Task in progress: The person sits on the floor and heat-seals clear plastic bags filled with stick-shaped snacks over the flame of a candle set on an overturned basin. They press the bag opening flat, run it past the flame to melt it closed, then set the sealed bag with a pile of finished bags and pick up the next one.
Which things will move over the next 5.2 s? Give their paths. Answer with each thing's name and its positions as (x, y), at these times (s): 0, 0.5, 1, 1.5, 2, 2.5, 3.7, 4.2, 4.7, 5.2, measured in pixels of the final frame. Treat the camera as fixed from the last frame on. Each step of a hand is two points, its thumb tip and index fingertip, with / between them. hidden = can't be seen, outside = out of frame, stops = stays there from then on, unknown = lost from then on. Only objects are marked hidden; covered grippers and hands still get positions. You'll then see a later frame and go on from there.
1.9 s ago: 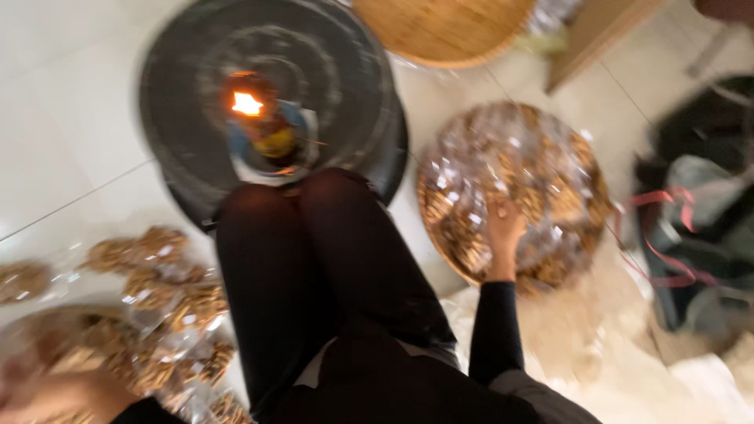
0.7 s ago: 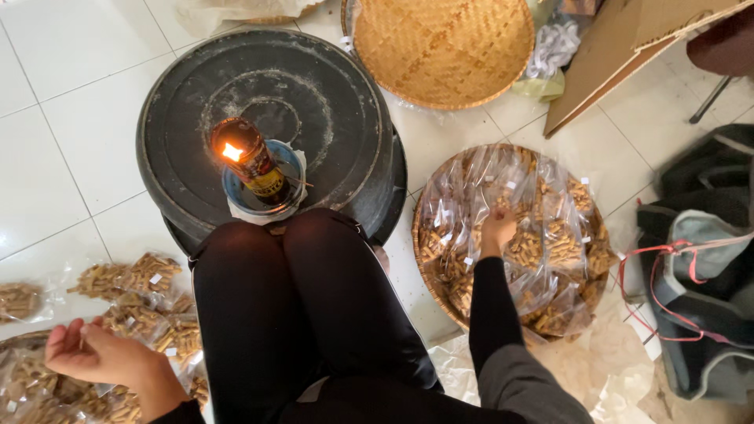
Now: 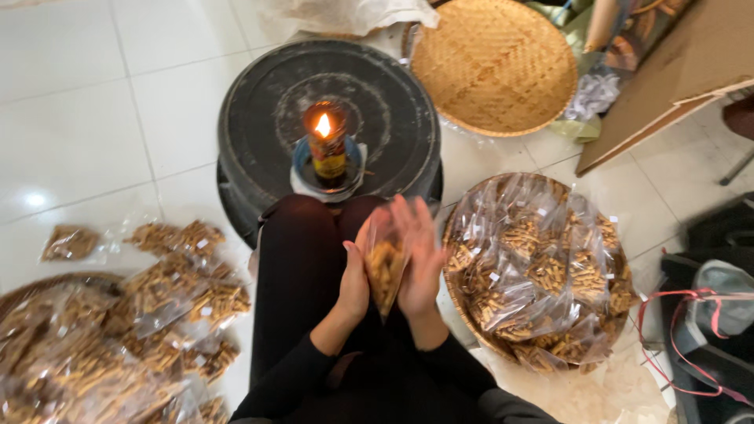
clear bag of stick snacks with white label: (384, 261) (381, 262) (378, 253) (378, 272) (374, 269) (368, 264) (366, 267) (356, 268) stops
left hand: (347, 238)/(380, 210) (368, 243)/(347, 203) (384, 230)/(394, 208) (357, 239)/(377, 231) (345, 231)/(338, 228) (345, 244)/(343, 220) (359, 220)/(357, 218) (350, 223)/(346, 227) (325, 226)/(324, 226) (337, 243)/(335, 228)
right hand: (442, 255)/(412, 210) (424, 257)/(377, 203) (428, 244)/(395, 203) (416, 225)/(406, 228) (413, 225)/(417, 216) (400, 237)/(399, 219) (373, 223)/(375, 221) (362, 224)/(361, 227) (359, 221)/(359, 225) (348, 236)/(353, 234)

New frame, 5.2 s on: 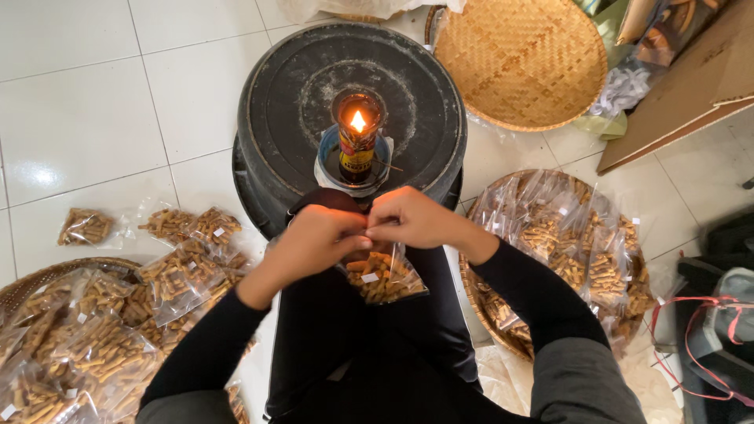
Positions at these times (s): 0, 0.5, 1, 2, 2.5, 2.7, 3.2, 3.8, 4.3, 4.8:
clear bag of stick snacks with white label: (381, 270) (380, 273) (380, 245) (374, 205) (371, 200) (371, 199) (372, 195) (373, 193) (376, 188) (378, 185)
left hand: (364, 241)/(361, 226) (368, 236)/(370, 239) (365, 211)/(364, 215) (346, 158)/(350, 165) (339, 151)/(347, 160) (339, 150)/(349, 159) (344, 148)/(347, 153) (344, 148)/(346, 150) (343, 143)/(343, 147) (344, 141)/(340, 144)
right hand: (374, 234)/(378, 232) (387, 235)/(392, 231) (400, 206)/(401, 183) (379, 145)/(375, 152) (377, 138)/(374, 146) (379, 137)/(375, 145) (380, 133)/(377, 139) (386, 129)/(382, 136) (392, 127)/(389, 134) (397, 125)/(395, 131)

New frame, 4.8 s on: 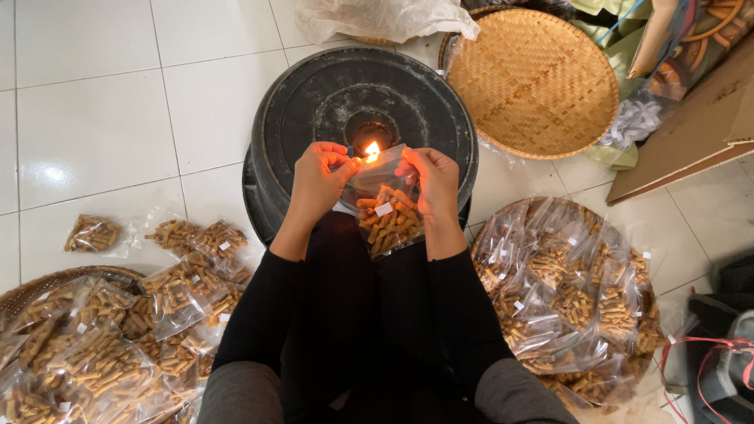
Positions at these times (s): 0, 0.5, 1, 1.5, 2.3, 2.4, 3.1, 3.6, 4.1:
clear bag of stick snacks with white label: (388, 208) (391, 206) (395, 206) (402, 206) (406, 205) (406, 206) (413, 208) (418, 232) (410, 222)
left hand: (356, 163)/(351, 166) (353, 165)/(348, 166) (354, 166)/(351, 168) (359, 169)/(357, 170) (363, 167)/(357, 169) (363, 168)/(359, 170) (371, 170)/(367, 173) (377, 188)/(373, 188) (377, 177)/(375, 178)
right hand: (409, 150)/(407, 156) (415, 149)/(413, 155) (421, 148)/(420, 153) (430, 148)/(430, 153) (438, 150)/(437, 156) (438, 151)/(438, 156) (448, 155)/(446, 160) (455, 180)/(452, 184) (450, 173)/(449, 177)

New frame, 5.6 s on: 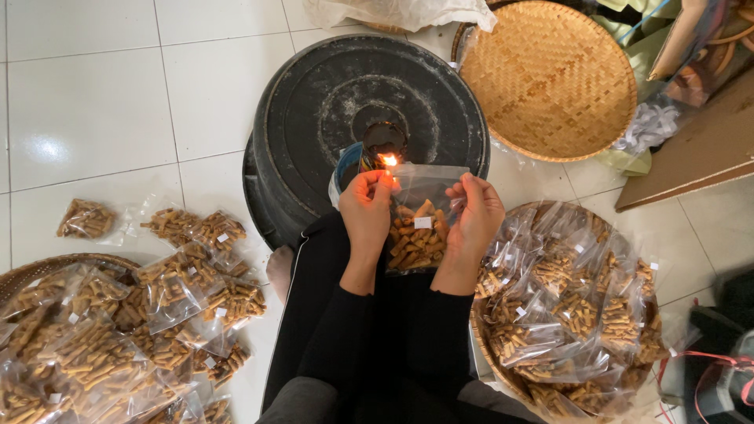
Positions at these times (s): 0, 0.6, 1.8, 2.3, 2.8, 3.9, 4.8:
clear bag of stick snacks with white label: (419, 224) (418, 224) (413, 220) (408, 218) (416, 218) (410, 211) (385, 220)
left hand: (386, 175)/(389, 177) (382, 176)/(386, 177) (374, 173)/(379, 175) (368, 173)/(372, 174) (380, 169)/(385, 174) (367, 171)/(373, 172) (332, 189)/(335, 192)
right hand: (469, 176)/(467, 179) (466, 174)/(464, 178) (460, 169)/(458, 173) (453, 166)/(452, 169) (465, 167)/(462, 170) (452, 156)/(451, 160) (415, 159)/(411, 164)

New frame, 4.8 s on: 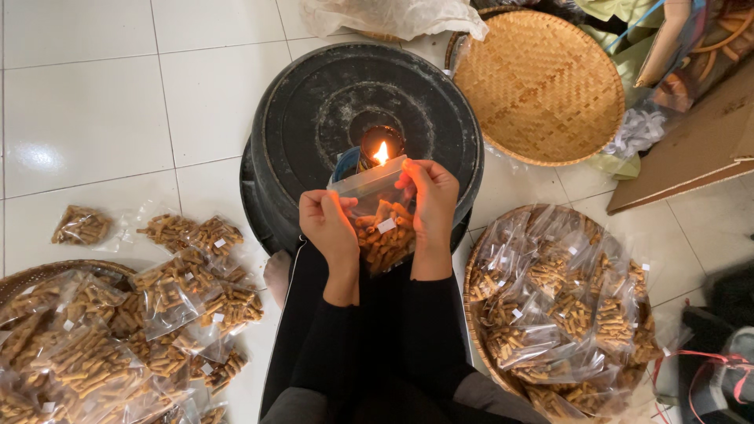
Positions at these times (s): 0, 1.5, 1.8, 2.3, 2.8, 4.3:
clear bag of stick snacks with white label: (382, 223) (376, 219) (416, 217) (422, 262) (396, 283) (173, 337)
left hand: (329, 193)/(332, 196) (325, 183)/(328, 189) (379, 175)/(380, 181) (396, 241)/(391, 240) (364, 259)/(359, 260) (64, 310)/(21, 339)
right hand: (411, 162)/(407, 168) (408, 160)/(405, 163) (458, 167)/(456, 170) (441, 250)/(465, 226) (416, 270)/(420, 257) (534, 320)/(536, 323)

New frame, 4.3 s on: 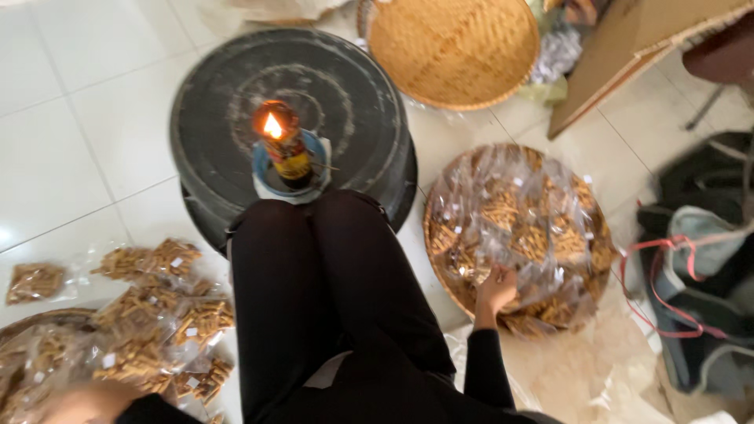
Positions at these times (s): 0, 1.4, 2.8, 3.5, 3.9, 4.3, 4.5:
clear bag of stick snacks with white label: (501, 269) (328, 291) (350, 251) (326, 254) (329, 252) (336, 252) (338, 251)
left hand: (23, 361)/outside (302, 286)/(318, 251) (327, 241)/(322, 241) (289, 236)/(272, 225) (291, 232)/(260, 228) (307, 249)/(303, 223) (315, 240)/(309, 210)
right hand: (498, 256)/(500, 258) (371, 280)/(327, 251) (395, 222)/(359, 208) (393, 196)/(397, 175) (365, 210)/(368, 191) (373, 224)/(364, 203) (366, 222)/(361, 198)

